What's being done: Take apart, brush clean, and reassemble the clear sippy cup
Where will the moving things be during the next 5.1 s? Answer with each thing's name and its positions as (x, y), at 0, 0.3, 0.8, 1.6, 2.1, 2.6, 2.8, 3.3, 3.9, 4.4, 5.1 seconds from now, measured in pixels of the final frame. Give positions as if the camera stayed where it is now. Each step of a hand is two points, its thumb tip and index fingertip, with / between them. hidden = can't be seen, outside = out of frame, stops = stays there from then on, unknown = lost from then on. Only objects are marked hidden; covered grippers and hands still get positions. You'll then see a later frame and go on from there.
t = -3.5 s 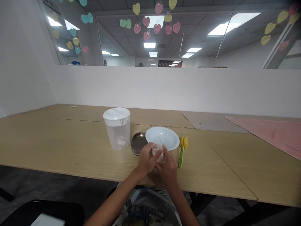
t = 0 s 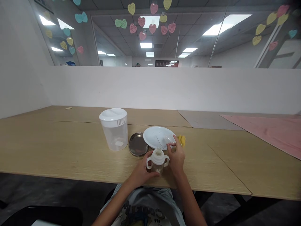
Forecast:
clear dome cap: (169, 143) (168, 142) (158, 140) stops
white screw collar ring: (158, 155) (158, 155) (158, 155) (158, 155) (159, 156) (158, 156) (158, 155) (155, 153) (170, 134) (171, 133) (165, 140)
clear silicone nipple: (159, 151) (159, 151) (158, 151) (159, 150) (159, 151) (159, 151) (159, 151) (153, 147) (170, 131) (172, 133) (168, 141)
right hand: (169, 143)/(173, 136) (169, 144)/(173, 136) (167, 145)/(166, 143) (151, 157)/(155, 150) (154, 160)/(154, 151) (166, 155)/(165, 144) (154, 160)/(157, 147) (156, 157)/(156, 147) (167, 140)/(174, 133) (168, 137)/(175, 135) (164, 142)/(166, 138)

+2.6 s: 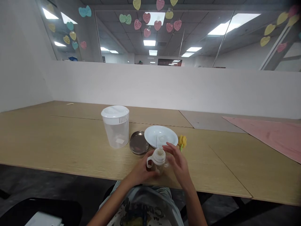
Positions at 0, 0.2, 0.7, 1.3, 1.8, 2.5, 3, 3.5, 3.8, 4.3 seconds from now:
clear sippy cup body with white handles: (159, 166) (157, 166) (157, 165) (158, 164) (158, 165) (158, 165) (157, 163) (157, 160) (156, 156) (156, 156)
white screw collar ring: (159, 155) (159, 154) (156, 152) (173, 134) (173, 133) (166, 140) (171, 137) (161, 162) (157, 170) (160, 176)
clear silicone nipple: (160, 151) (160, 151) (155, 146) (173, 131) (174, 133) (169, 141) (174, 134) (169, 166) (164, 173) (173, 169)
left hand: (159, 175)/(157, 152) (159, 175)/(157, 152) (159, 174)/(157, 151) (160, 175)/(157, 151) (160, 176)/(157, 152) (159, 177)/(157, 151) (160, 173)/(155, 148) (162, 175)/(162, 153) (161, 177)/(160, 158) (164, 182)/(165, 163)
right hand: (167, 155)/(167, 144) (155, 160)/(159, 146) (157, 157)/(158, 146) (170, 140)/(177, 133) (169, 137)/(177, 135) (165, 142)/(167, 138) (168, 138)/(173, 133) (155, 163)/(163, 155) (156, 174)/(158, 157) (165, 162)/(158, 160)

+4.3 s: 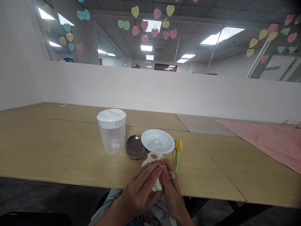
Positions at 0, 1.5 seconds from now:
white screw collar ring: (158, 183) (146, 137)
clear silicone nipple: (170, 175) (164, 143)
left hand: (162, 189)/(162, 169) (150, 136)/(148, 135)
right hand: (162, 168)/(156, 166) (162, 145)/(163, 142)

